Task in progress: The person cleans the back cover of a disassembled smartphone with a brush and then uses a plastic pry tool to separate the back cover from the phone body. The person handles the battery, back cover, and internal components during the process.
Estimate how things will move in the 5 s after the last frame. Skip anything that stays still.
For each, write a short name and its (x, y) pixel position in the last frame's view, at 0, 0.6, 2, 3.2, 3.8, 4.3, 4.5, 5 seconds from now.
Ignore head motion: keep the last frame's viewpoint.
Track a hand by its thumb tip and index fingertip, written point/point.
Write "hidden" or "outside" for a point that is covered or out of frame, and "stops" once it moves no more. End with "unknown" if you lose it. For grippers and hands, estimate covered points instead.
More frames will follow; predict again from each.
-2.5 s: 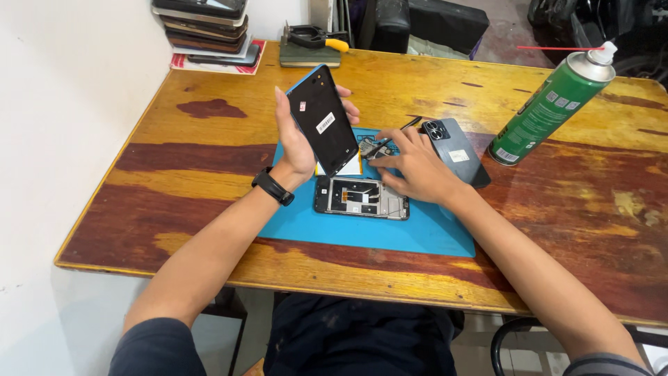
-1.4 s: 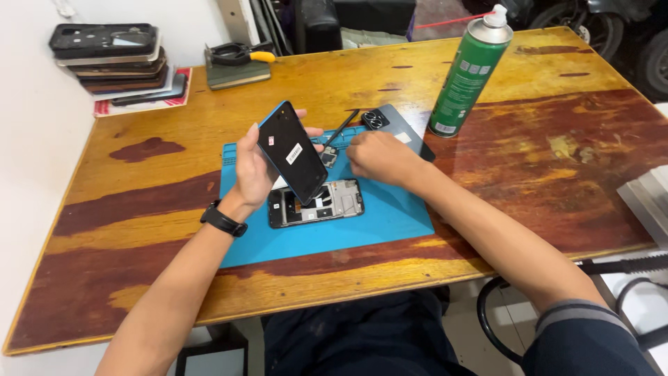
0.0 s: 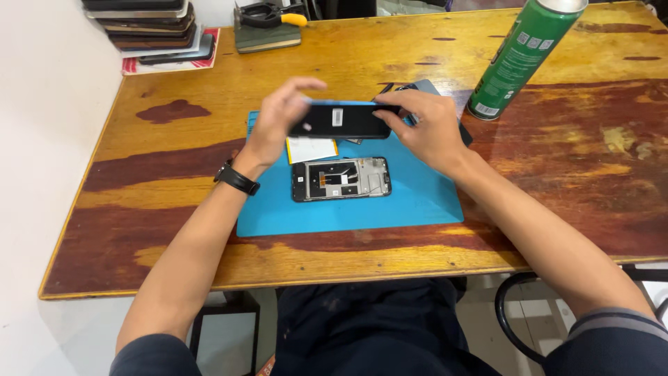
black phone panel with blue edge: (340, 120) (352, 121) (370, 116) (368, 119) (368, 120) (365, 117) (361, 112) (358, 114)
left hand: (307, 97)/(326, 83) (336, 126)/(336, 123) (354, 133)/(350, 132) (352, 135)/(348, 136) (352, 135)/(350, 129) (351, 132)/(344, 135) (350, 127)/(346, 129) (347, 119)/(341, 131)
right hand: (378, 113)/(379, 96) (431, 73)/(425, 67) (374, 143)/(367, 137) (377, 140)/(370, 135) (371, 144)/(362, 141) (372, 146)/(365, 139) (372, 135)/(369, 130) (372, 130)/(366, 125)

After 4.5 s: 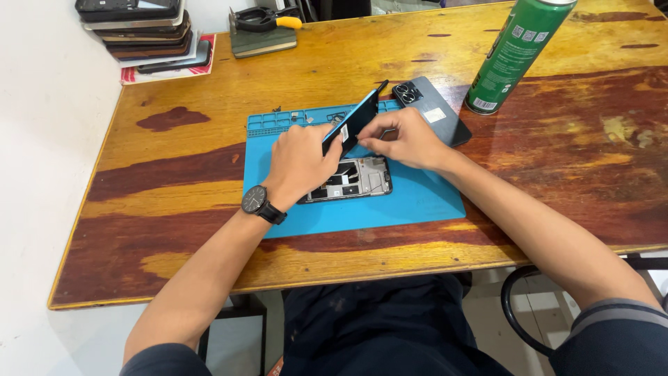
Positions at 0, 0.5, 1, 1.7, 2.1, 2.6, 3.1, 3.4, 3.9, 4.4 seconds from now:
black phone panel with blue edge: (351, 123) (348, 125) (346, 124) (348, 125) (361, 96) (340, 146) (325, 154) (336, 168) stops
left hand: (340, 138)/(338, 140) (337, 130)/(333, 142) (335, 128)/(328, 142) (334, 131)/(330, 140) (356, 139)/(350, 106) (361, 144)/(345, 107) (335, 125)/(333, 105) (342, 134)/(339, 117) (342, 131)/(338, 123) (342, 130)/(340, 126)
right hand: (363, 144)/(360, 139) (364, 140)/(357, 135) (360, 145)/(354, 141) (365, 139)/(364, 134) (367, 124)/(367, 119) (358, 157)/(354, 144) (357, 144)/(351, 135) (354, 153)/(349, 144) (355, 170)/(349, 163) (359, 172)/(353, 168)

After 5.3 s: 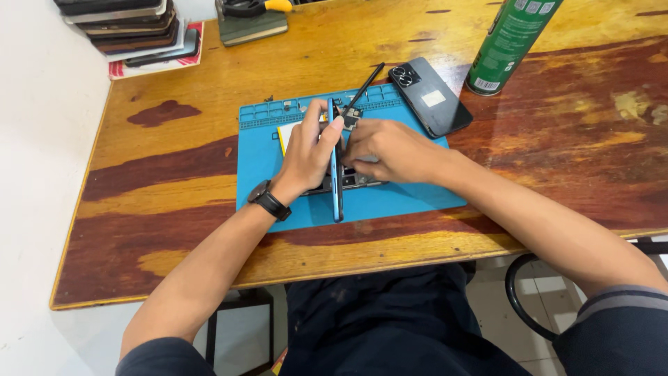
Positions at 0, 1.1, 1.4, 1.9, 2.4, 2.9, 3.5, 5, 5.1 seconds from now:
left hand: (339, 121)/(334, 115) (338, 121)/(335, 118) (337, 122)/(335, 119) (343, 126)/(343, 119) (349, 130)/(346, 126) stops
right hand: (357, 168)/(348, 162) (356, 179)/(350, 175) (356, 170)/(346, 165) (360, 132)/(355, 126) (362, 142)/(359, 137) (361, 146)/(360, 138) stops

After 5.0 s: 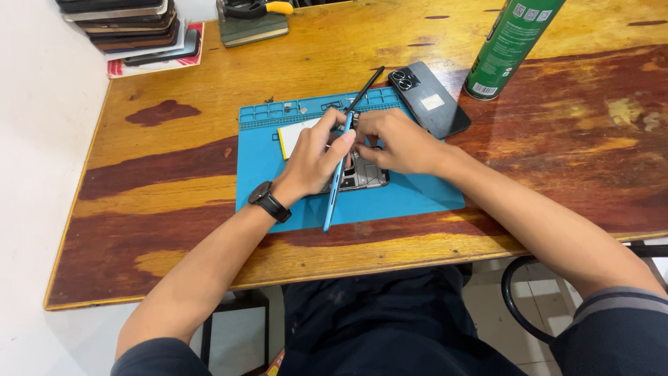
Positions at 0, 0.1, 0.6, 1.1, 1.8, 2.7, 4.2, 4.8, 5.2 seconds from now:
left hand: (351, 133)/(349, 129) (350, 131)/(348, 127) (353, 131)/(349, 130) (353, 132)/(349, 131) (352, 134)/(348, 131) (344, 126)/(346, 131) stops

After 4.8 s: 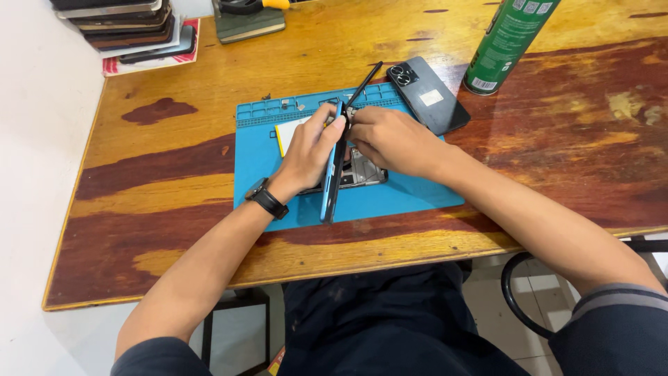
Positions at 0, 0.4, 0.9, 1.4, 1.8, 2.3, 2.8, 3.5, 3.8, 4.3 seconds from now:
black phone panel with blue edge: (334, 163) (335, 164) (335, 164) (335, 154) (330, 154) (329, 150) (333, 147) (336, 151) stops
left hand: (340, 120)/(344, 124) (343, 121)/(346, 128) (343, 122)/(346, 128) (325, 111)/(352, 111) (304, 99)/(350, 103) (301, 96)/(337, 97) (314, 98)/(342, 92) (325, 105)/(346, 101) stops
right hand: (359, 147)/(355, 142) (359, 148)/(354, 142) (361, 148)/(362, 142) (364, 122)/(361, 115) (368, 124)/(358, 118) (363, 143)/(348, 137) (353, 147)/(348, 142) (355, 155)/(349, 152) stops

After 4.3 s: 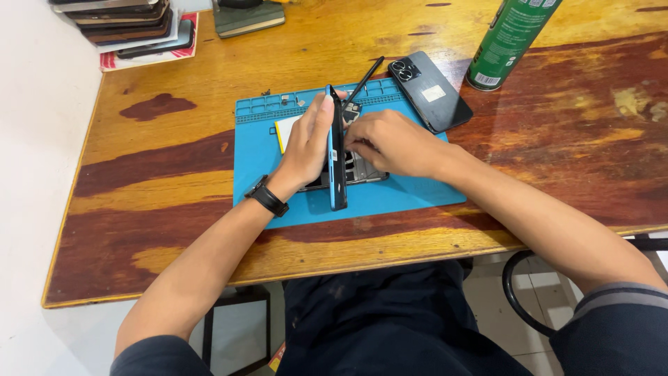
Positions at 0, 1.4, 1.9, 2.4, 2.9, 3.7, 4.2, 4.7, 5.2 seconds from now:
right hand: (356, 150)/(350, 147) (357, 155)/(349, 151) (357, 162)/(351, 158) (356, 163)/(350, 158) (358, 171)/(351, 170) (357, 176)/(348, 173) (356, 167)/(348, 163) (360, 163)/(355, 161) (357, 150)/(350, 145)

